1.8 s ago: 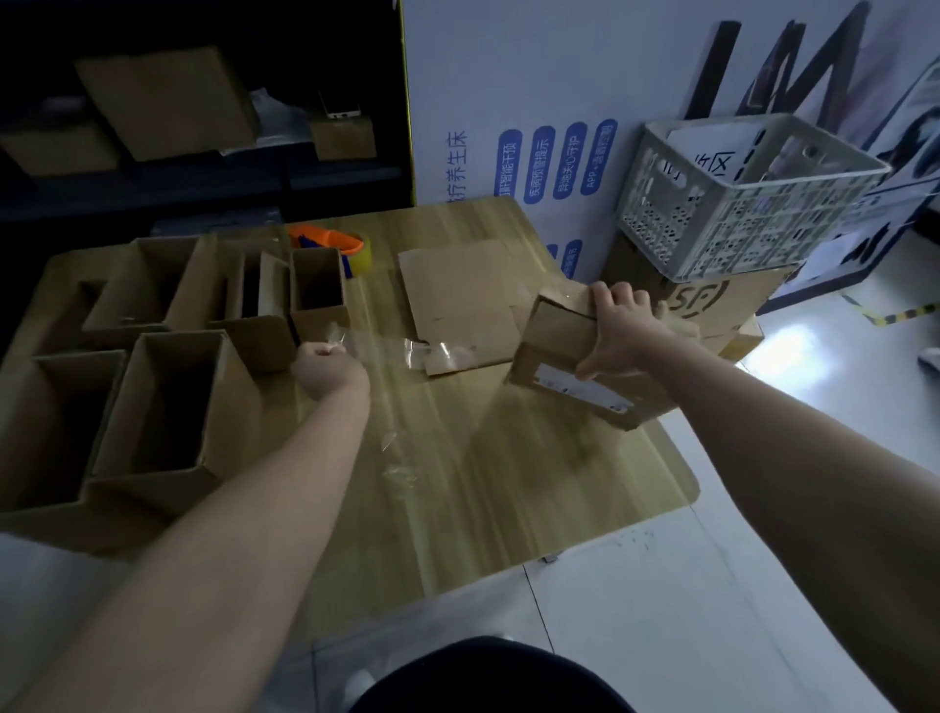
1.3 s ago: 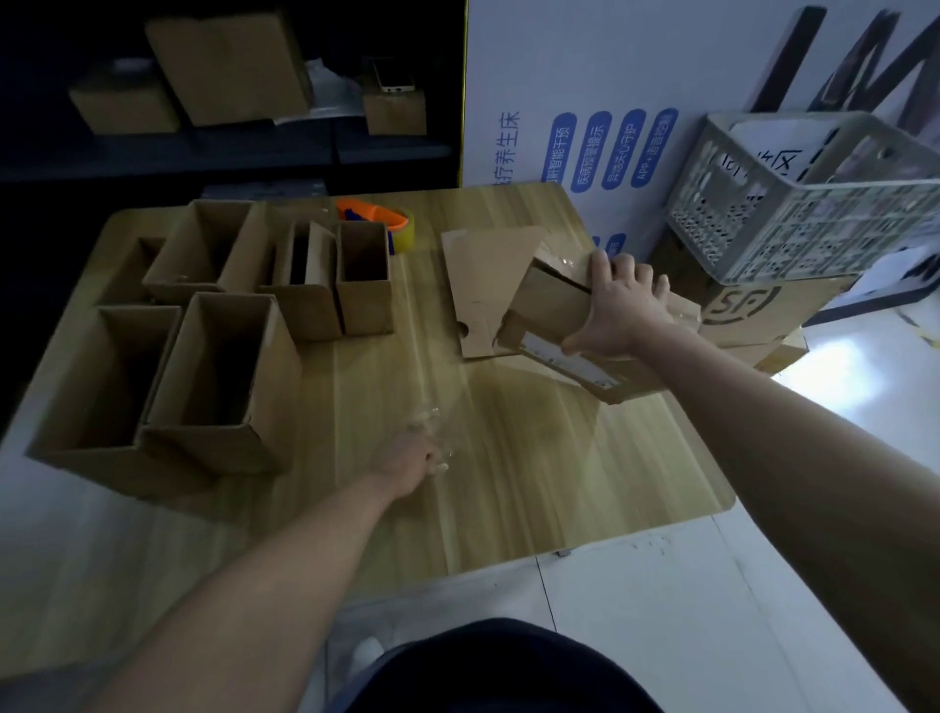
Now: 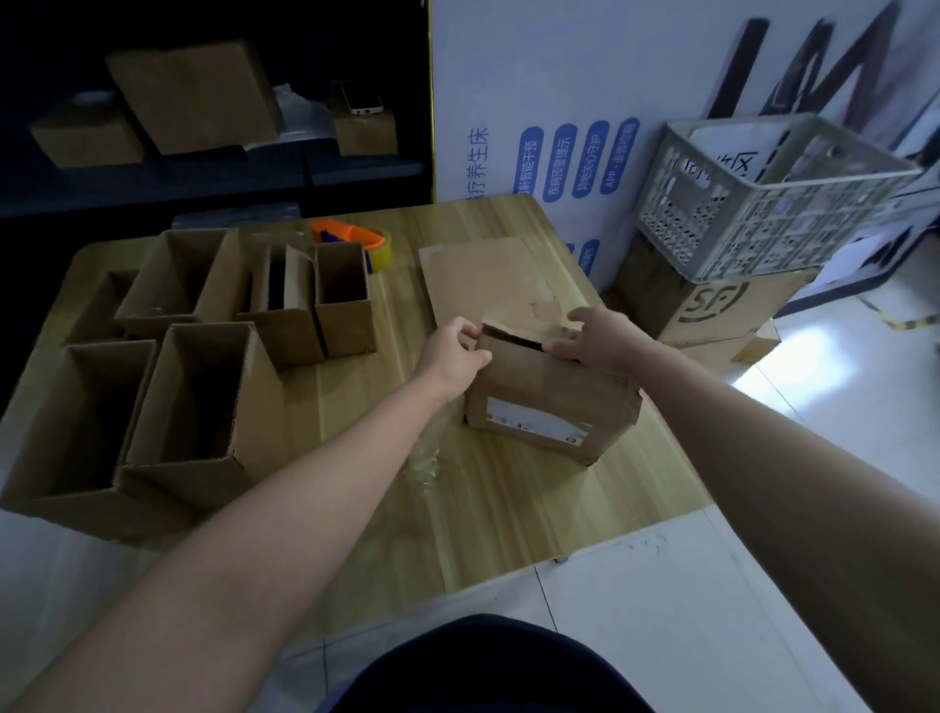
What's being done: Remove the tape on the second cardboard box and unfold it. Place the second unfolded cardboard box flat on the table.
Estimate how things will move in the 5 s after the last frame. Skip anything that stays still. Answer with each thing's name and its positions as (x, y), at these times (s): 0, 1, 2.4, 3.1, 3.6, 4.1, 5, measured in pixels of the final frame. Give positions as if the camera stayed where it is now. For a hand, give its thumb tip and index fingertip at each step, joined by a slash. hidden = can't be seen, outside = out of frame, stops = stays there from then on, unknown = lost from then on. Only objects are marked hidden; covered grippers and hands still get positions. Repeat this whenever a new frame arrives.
cardboard box with white label: (551, 390) (530, 361) (543, 324) (552, 352) (552, 442) (542, 448) (503, 294)
left hand: (489, 347)/(476, 333) (488, 324)/(461, 304) (461, 292)/(476, 307) (506, 340)/(484, 332) (518, 453)/(478, 428) (514, 462)/(476, 414) (475, 296)/(439, 281)
right hand: (543, 342)/(570, 313) (548, 286)/(552, 293) (592, 338)/(601, 343) (583, 355)/(615, 338) (582, 433)/(623, 404) (569, 454)/(617, 405) (543, 279)/(557, 262)

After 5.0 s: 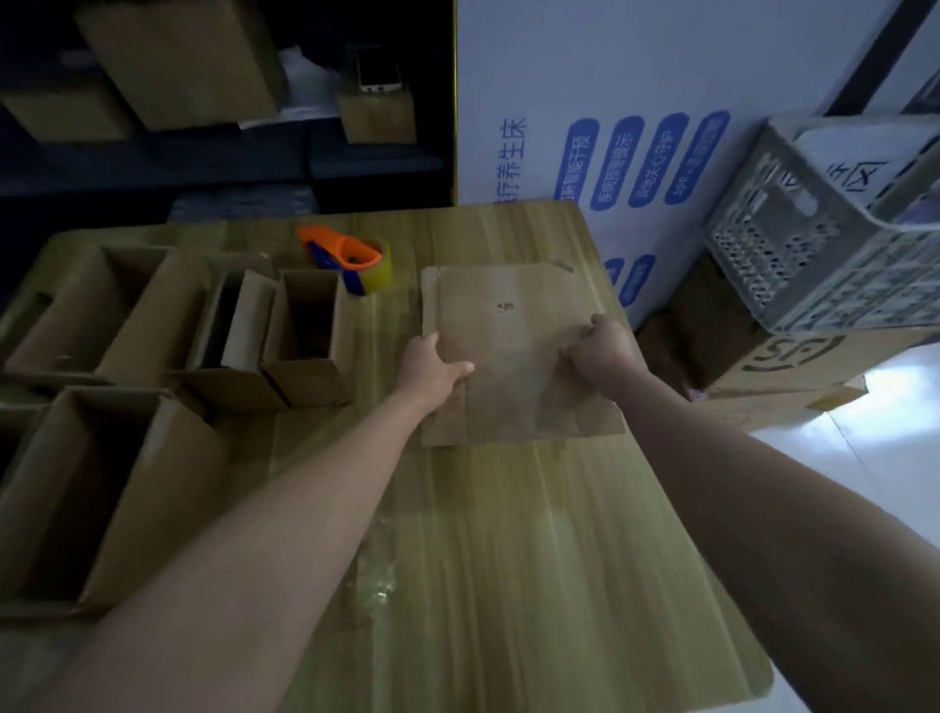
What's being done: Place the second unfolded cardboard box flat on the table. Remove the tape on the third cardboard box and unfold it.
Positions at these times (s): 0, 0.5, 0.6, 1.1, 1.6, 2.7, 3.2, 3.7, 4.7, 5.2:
cardboard box with white label: (514, 353) (508, 352) (507, 353) (487, 405) stops
plain brown cardboard box: (103, 492) (103, 492) (103, 492) (103, 492) (128, 502) (446, 433) (579, 558) (575, 562) (572, 577) (572, 580)
left hand: (473, 361)/(432, 330) (458, 386)/(437, 350) (457, 383)/(437, 346) (325, 329)/(324, 302) outside/(14, 415) (303, 490)/(303, 446) (506, 564)/(501, 571) (519, 547)/(518, 553) (539, 553)/(540, 549) (534, 553)/(543, 565)
right hand: (566, 343)/(591, 318) (552, 373)/(561, 359) (554, 367)/(565, 348) (382, 339)/(381, 315) (56, 634)/(88, 556) (488, 384)/(495, 382) (684, 545)/(686, 545) (595, 559)/(617, 468) (570, 622)/(617, 480) (563, 620)/(606, 471)

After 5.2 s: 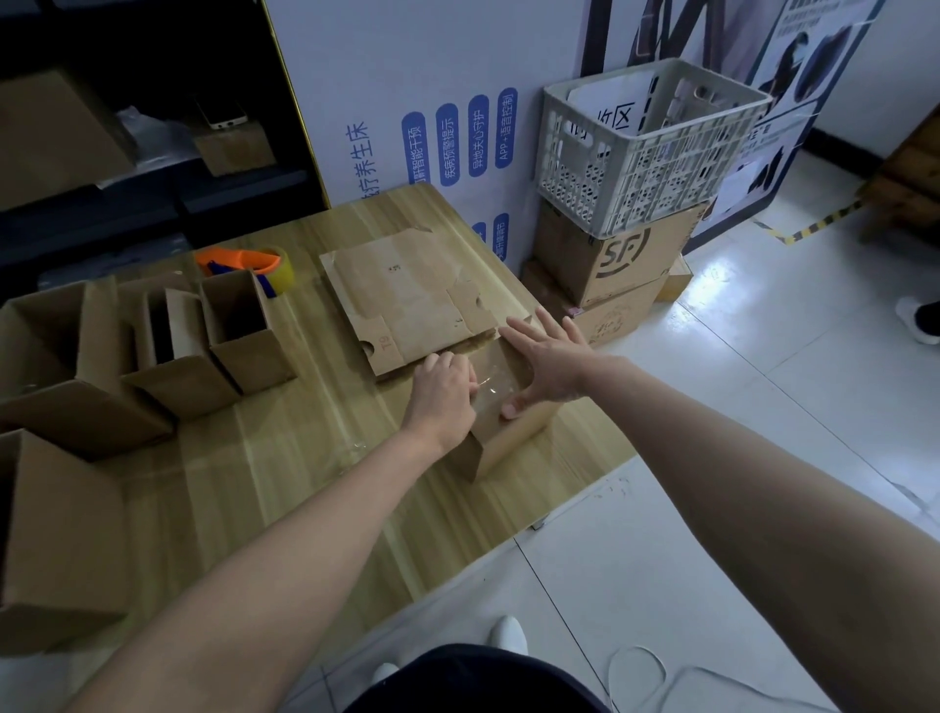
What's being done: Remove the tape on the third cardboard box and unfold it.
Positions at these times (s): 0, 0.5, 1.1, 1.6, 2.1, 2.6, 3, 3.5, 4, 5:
plain brown cardboard box: (502, 409) (499, 409) (468, 387) (475, 385) (496, 393) (497, 393) (511, 401) (511, 404) (501, 379) (458, 404)
clear tape strip: (488, 387) (496, 392) (434, 337) (427, 357) (490, 361) (451, 365) (465, 364) (461, 371) (318, 439) (367, 476)
left hand: (464, 378)/(471, 379) (487, 379)/(489, 383) (401, 339)/(399, 338) (392, 336)/(398, 350) (478, 358)/(475, 366) (436, 391)/(425, 373) (490, 375)/(431, 362) (443, 369)/(443, 374) (286, 428)/(302, 432) (362, 485)/(373, 471)
right hand: (496, 411)/(496, 323) (511, 436)/(502, 328) (438, 401)/(443, 291) (490, 391)/(506, 292) (519, 409)/(502, 313) (536, 422)/(520, 325) (480, 413)/(477, 322) (487, 428)/(483, 333) (482, 405)/(471, 311) (438, 436)/(418, 349)

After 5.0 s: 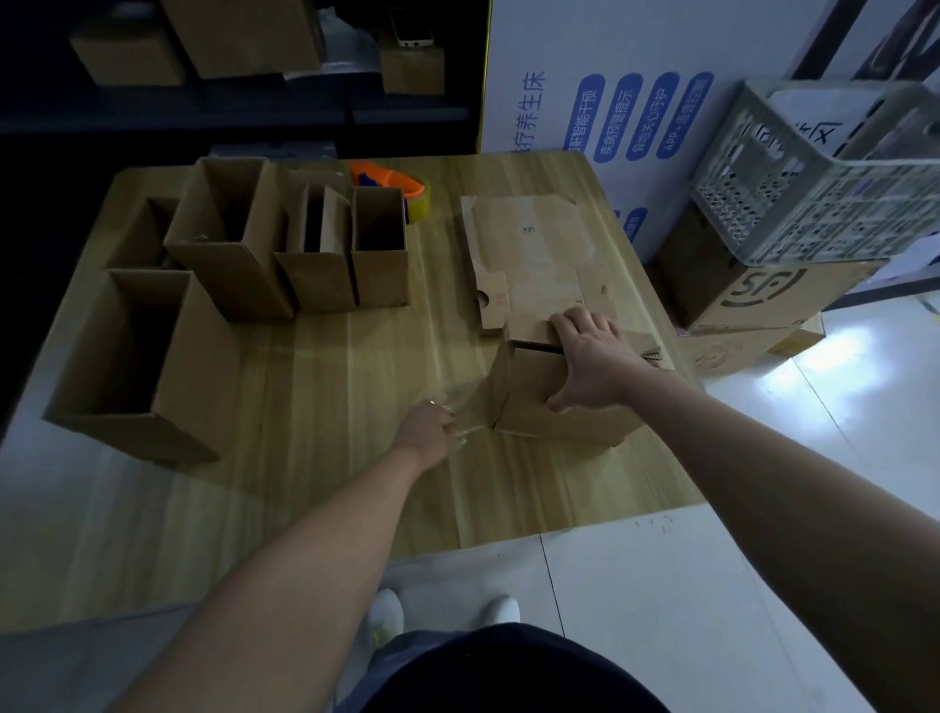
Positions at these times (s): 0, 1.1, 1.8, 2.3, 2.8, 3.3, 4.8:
plain brown cardboard box: (570, 382) (568, 387) (571, 384) (595, 396) (601, 390) (598, 378) (539, 329)
left hand: (445, 426)/(456, 417) (446, 426)/(419, 396) (445, 423)/(431, 359) (545, 318)/(516, 323) (557, 348)/(543, 319) (573, 368)/(567, 309) (529, 288)/(524, 286)
right hand: (540, 406)/(546, 315) (538, 402)/(548, 313) (539, 401)/(548, 313) (574, 312)/(590, 291) (609, 314)/(654, 352) (607, 344)/(698, 286) (549, 311)/(539, 311)

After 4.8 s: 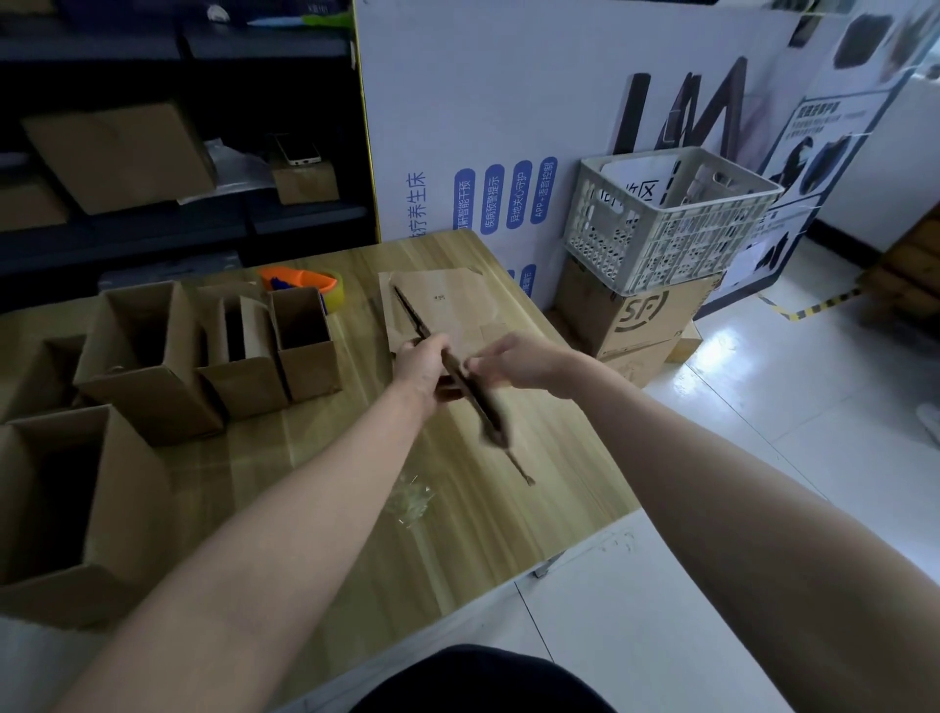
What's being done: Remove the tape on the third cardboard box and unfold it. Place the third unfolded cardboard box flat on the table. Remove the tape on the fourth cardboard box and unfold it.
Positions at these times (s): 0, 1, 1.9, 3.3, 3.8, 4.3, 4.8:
plain brown cardboard box: (467, 385) (451, 309) (504, 432) (449, 329) (437, 328) stops
plain brown cardboard box: (76, 507) (76, 507) (76, 507) (76, 507) (76, 507) (98, 540) (134, 492)
left hand: (450, 352)/(446, 351) (421, 348)/(391, 340) (468, 442)/(447, 449) (422, 358)/(402, 361) (350, 327)/(334, 324) (20, 409)/(29, 394) outside
right hand: (472, 368)/(464, 370) (484, 310)/(500, 304) (531, 436)/(551, 427) (470, 332)/(496, 317) (392, 320)/(392, 304) (9, 530)/(25, 495) (65, 444)/(60, 460)

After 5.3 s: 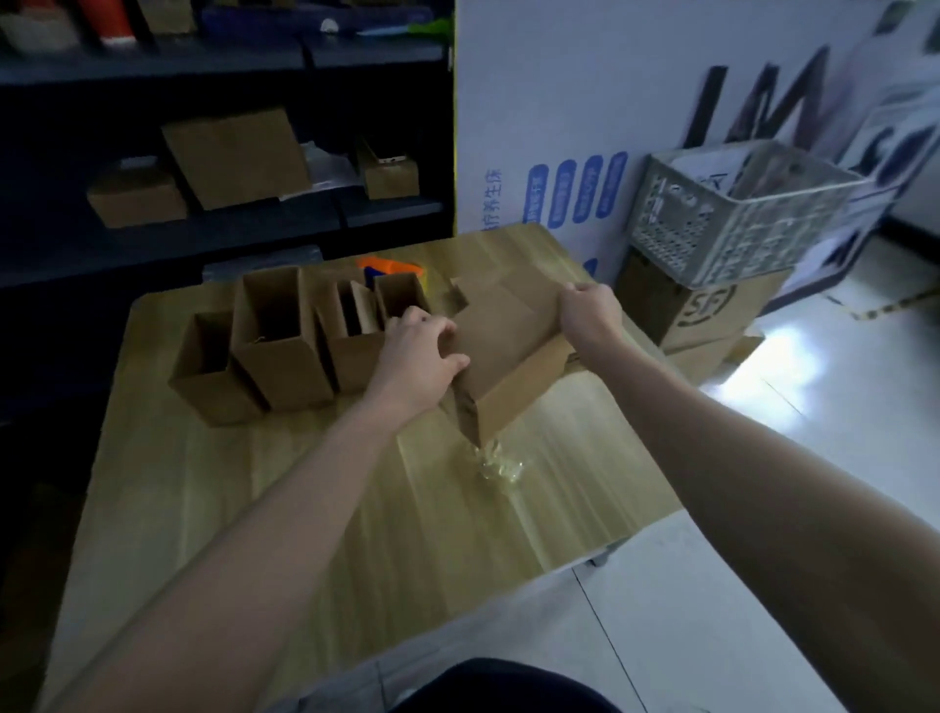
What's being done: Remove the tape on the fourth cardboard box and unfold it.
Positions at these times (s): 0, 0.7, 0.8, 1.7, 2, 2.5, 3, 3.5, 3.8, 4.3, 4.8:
plain brown cardboard box: (507, 353) (572, 380) (567, 376) (611, 426) (612, 430) (609, 434) (609, 426) (592, 395) (605, 405) (608, 429) (624, 396)
clear tape strip: hidden (607, 409) (607, 409) (611, 404) (612, 402) (624, 394) (575, 384) (578, 354) (623, 355) (613, 384) (533, 344)
left hand: (470, 353)/(452, 321) (533, 324)/(526, 358) (522, 326)/(522, 360) (582, 401)/(577, 389) (603, 391)/(593, 391) (616, 401)/(616, 389) (558, 374)/(563, 370) (528, 352)/(541, 335) (627, 355)/(578, 364) (609, 372)/(601, 377) (477, 344)/(479, 344)
right hand: (567, 287)/(554, 310) (657, 333)/(650, 349) (654, 331)/(642, 339) (609, 404)/(627, 349) (621, 432)/(631, 357) (620, 427)/(626, 358) (621, 429)/(623, 355) (611, 403)/(626, 314) (625, 415)/(649, 331) (636, 440)/(636, 363) (664, 420)/(649, 338)

